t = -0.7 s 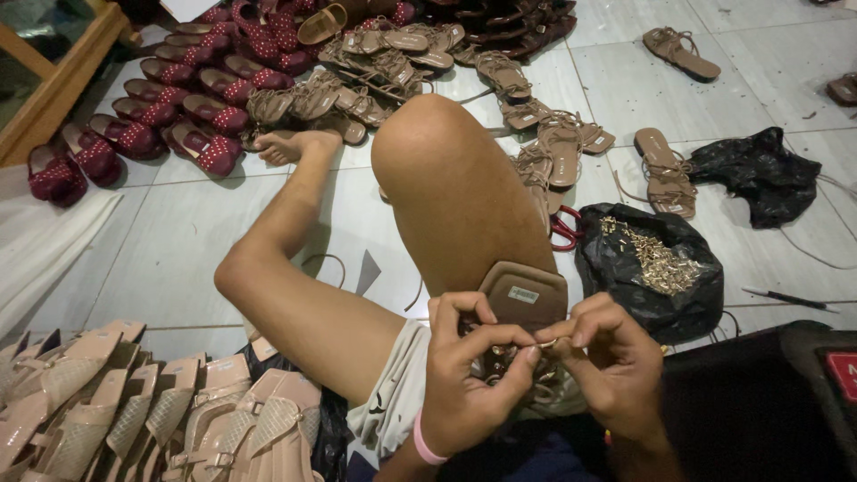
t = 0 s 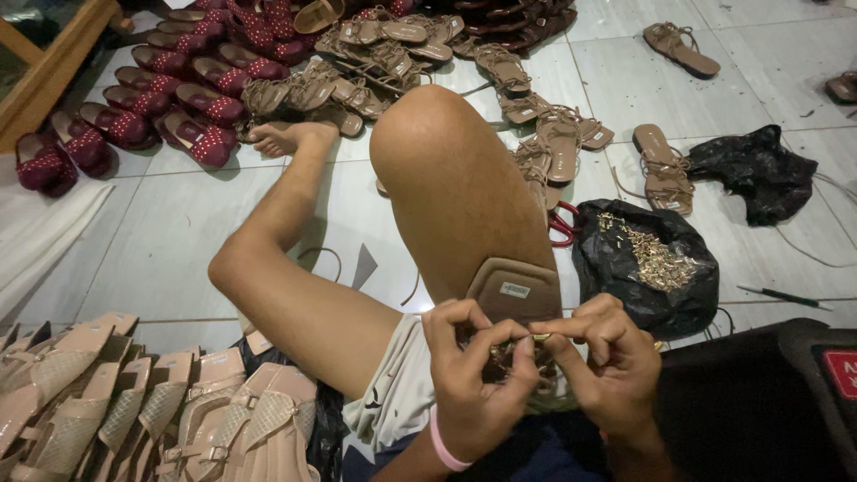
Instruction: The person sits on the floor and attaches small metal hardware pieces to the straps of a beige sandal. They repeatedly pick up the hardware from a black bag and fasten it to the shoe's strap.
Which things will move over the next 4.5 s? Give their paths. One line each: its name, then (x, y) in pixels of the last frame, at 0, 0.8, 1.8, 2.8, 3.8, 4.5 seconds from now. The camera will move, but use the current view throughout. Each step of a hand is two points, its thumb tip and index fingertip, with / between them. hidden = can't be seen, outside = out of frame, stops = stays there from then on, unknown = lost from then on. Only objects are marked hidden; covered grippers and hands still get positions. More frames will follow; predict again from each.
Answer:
beige strappy sandal: (512, 321) (515, 321) (510, 317) (511, 319) (519, 319) (525, 310)
small gold metal strap tip: (541, 336) (542, 339) (539, 330) (537, 331) (544, 328) (546, 318)
right hand: (549, 334)/(596, 357) (553, 339)/(577, 339) (551, 328)/(587, 337) (548, 332)/(588, 340) (552, 330)/(548, 319) (554, 319)/(547, 310)

